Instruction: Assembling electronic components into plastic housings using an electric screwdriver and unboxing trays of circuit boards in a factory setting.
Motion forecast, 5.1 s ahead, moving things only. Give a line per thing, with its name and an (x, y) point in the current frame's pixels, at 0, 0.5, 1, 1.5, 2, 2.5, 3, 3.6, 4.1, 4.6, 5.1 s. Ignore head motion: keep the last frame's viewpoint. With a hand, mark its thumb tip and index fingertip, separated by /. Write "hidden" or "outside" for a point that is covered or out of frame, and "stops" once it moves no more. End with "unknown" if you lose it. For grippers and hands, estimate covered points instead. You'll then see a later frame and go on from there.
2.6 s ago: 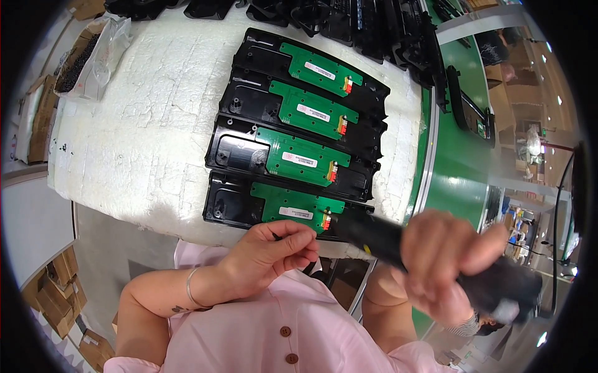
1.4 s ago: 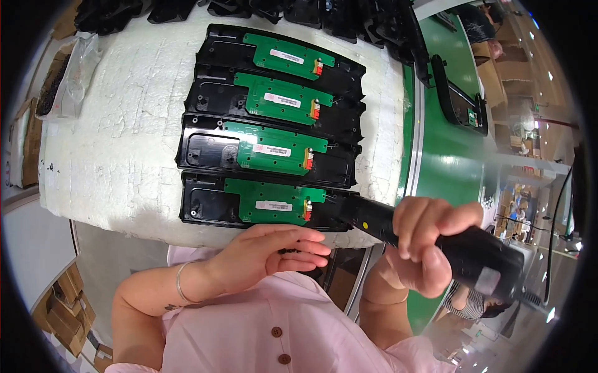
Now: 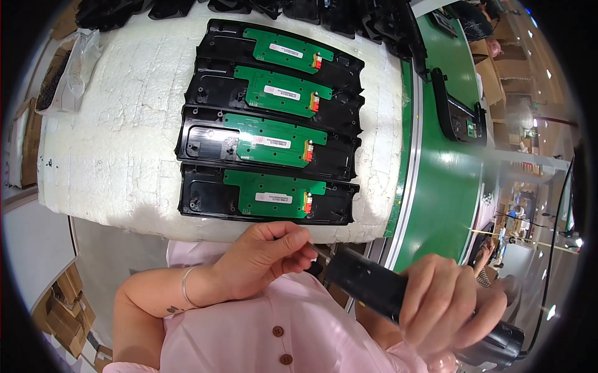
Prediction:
black electric screwdriver: (420, 306) (413, 259) (389, 270) (403, 277) (428, 290) (416, 302) (395, 278) (354, 264) (351, 258) (340, 264) (377, 320)
handful of small black screws: hidden (278, 257) (265, 239) (261, 241) (267, 245) (272, 249) (278, 254) (246, 249) (242, 245) (239, 241) hidden
left hand: (302, 234)/(318, 240) (281, 236)/(302, 240) (288, 241)/(298, 241) (284, 238)/(293, 235) (311, 215)/(322, 217) (292, 220)/(305, 224) (277, 230)/(301, 233) (273, 252)/(284, 251) (267, 249)/(277, 242) (262, 239)/(272, 235) (259, 236)/(269, 237)
right hand: (430, 351)/(463, 327) (387, 277)/(422, 244) (358, 290)/(383, 276) (400, 322)/(434, 297) (434, 336)/(479, 308) (440, 368)/(476, 344) (390, 329)/(436, 289) (322, 283)/(361, 248) (321, 275)/(362, 235) (309, 288)/(351, 251) outside/(438, 356)

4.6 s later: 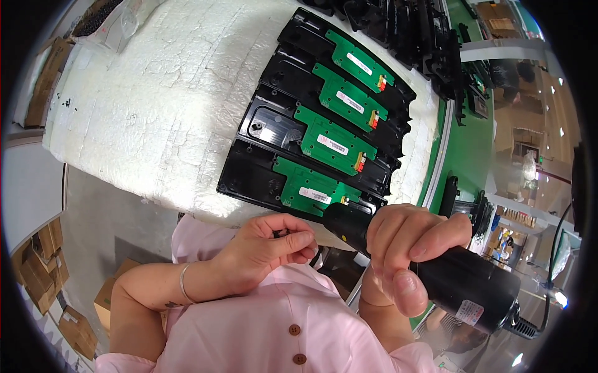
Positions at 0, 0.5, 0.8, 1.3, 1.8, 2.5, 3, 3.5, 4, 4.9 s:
black electric screwdriver: (422, 261) (423, 312) (416, 279) (396, 268) (399, 260) (429, 303) (431, 225) (434, 224) (443, 293) (438, 213)
handful of small black screws: (278, 234) hidden hidden hidden (262, 236) hidden hidden hidden hidden hidden
left hand: (305, 236)/(312, 234) (304, 233)/(311, 235) (298, 227)/(318, 232) (293, 239)/(305, 250) (294, 238)/(302, 239) (305, 228)/(317, 234) (305, 243)/(322, 244) (302, 224)/(318, 230) (301, 209)/(310, 216) (305, 227)/(324, 228)
right hand: (394, 281)/(429, 252) (425, 360)/(467, 338) (403, 321)/(447, 286) (370, 294)/(410, 262) (369, 292)/(415, 261) (435, 360)/(471, 327) (420, 236)/(451, 197) (415, 254)/(450, 210) (465, 357)/(499, 328) (440, 224)/(463, 190)

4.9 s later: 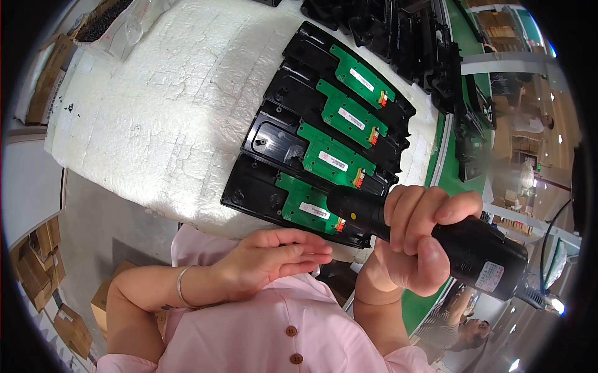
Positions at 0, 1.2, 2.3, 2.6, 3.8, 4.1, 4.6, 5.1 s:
black electric screwdriver: (430, 235) (470, 327) (473, 270) (423, 218) (476, 170) (429, 178) (428, 166) (428, 166)
black housing with green circuit board: (301, 200) (301, 200) (301, 200) (301, 200) (301, 200) (301, 200) (302, 202) (330, 157)
handful of small black screws: hidden hidden hidden hidden (263, 204) (94, 20) hidden hidden
left hand: (304, 240)/(322, 240) (273, 234)/(281, 210) (313, 226)/(331, 231) (321, 226)/(336, 231) (263, 179)/(291, 179) (97, 1)/outside unknown
right hand: (430, 246)/(455, 213) (434, 335)/(458, 329) (462, 274)/(478, 226) (414, 218)/(433, 174) (492, 146)/(487, 141) (430, 168)/(429, 163) (327, 244)/(337, 216) (369, 168)/(373, 148)

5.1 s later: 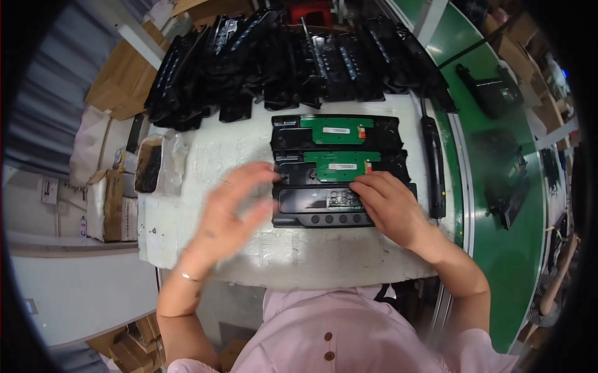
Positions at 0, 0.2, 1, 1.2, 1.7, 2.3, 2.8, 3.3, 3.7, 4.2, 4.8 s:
black housing with green circuit board: (336, 207) (340, 205) (345, 207) (331, 223) (341, 253) (513, 317) (510, 329) hidden hidden hidden hidden
black housing with green circuit board: (341, 211) (342, 214) (344, 224) (343, 236) (340, 259) (510, 313) (508, 328) hidden hidden hidden hidden
black housing with green circuit board: (338, 169) (332, 167) (342, 134) (333, 203) (346, 241) (518, 321) (515, 331) hidden hidden hidden hidden
black housing with green circuit board: (336, 132) (336, 132) (342, 148) (333, 215) (345, 248) (515, 319) (513, 330) hidden hidden hidden hidden
left hand: (269, 204)/(266, 173) (337, 235)/(346, 193) (333, 235)/(343, 189) (291, 223)/(273, 167) (291, 260)/(311, 214) outside outside outside (213, 322)/(192, 320) (226, 297)/(214, 288) (255, 298)/(240, 289)
right hand: (369, 200)/(360, 184) (362, 186)/(355, 168) (352, 158)/(345, 114) (357, 220)/(338, 171) (342, 262)/(328, 205) (518, 308)/(512, 306) (534, 250)/(540, 244) unknown

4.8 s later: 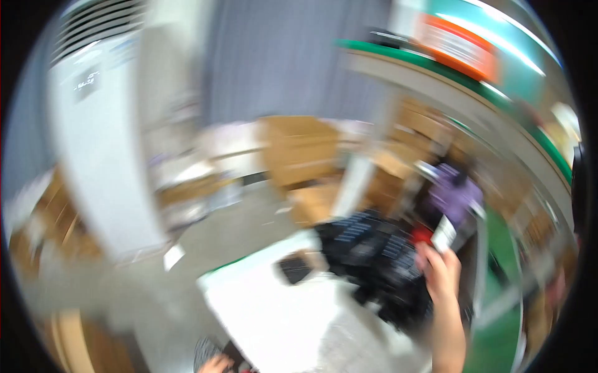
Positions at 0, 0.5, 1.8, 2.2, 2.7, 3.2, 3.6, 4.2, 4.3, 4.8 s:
thin metal cutting blade: (443, 235) hidden (51, 291) (63, 298) (51, 298) (54, 311) (56, 315) (53, 306) (46, 313) hidden
left hand: outside/(232, 363) outside outside outside outside (80, 345)/(80, 345) (60, 329)/(60, 327) unknown
right hand: (430, 239)/(426, 234) (193, 289)/(194, 292) (67, 301)/(69, 304) (81, 308)/(83, 311) (70, 306)/(71, 309) (69, 318)/(71, 319) (70, 321)/(73, 323) (70, 304)/(72, 305) (60, 309)/(63, 311) unknown

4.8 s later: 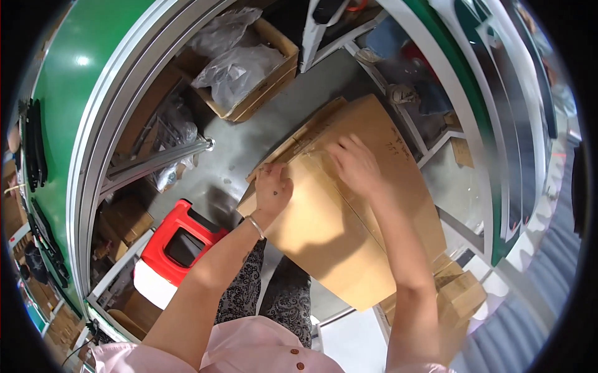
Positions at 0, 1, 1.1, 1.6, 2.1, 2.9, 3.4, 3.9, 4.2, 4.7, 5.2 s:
thin metal cutting blade: (320, 152) (313, 157) (313, 158) (303, 159) (307, 160) (371, 233) (421, 286) (373, 301) (339, 313) (213, 322) (124, 370)
large cardboard box of circuit boards: (346, 205) (346, 205) (346, 205) (346, 205) (346, 205) (344, 201) (367, 256) (342, 236) (338, 228) (338, 228) hidden
left hand: (285, 180)/(284, 165) (304, 171)/(303, 161) (302, 171)/(301, 162) (301, 169)/(298, 162) (299, 170)/(298, 165) (306, 163)/(295, 170) (217, 221)/(219, 206) (246, 244)/(249, 240) (271, 250)/(276, 247) (208, 339)/(209, 331) outside
right hand: (337, 158)/(334, 154) (322, 173)/(325, 164) (321, 175)/(322, 164) (315, 173)/(319, 166) (316, 178)/(319, 171) (376, 248)/(377, 240) (420, 295)/(420, 293) (367, 302)/(370, 299) (337, 317)/(337, 313) (221, 328)/(217, 318) (122, 371)/(118, 368)

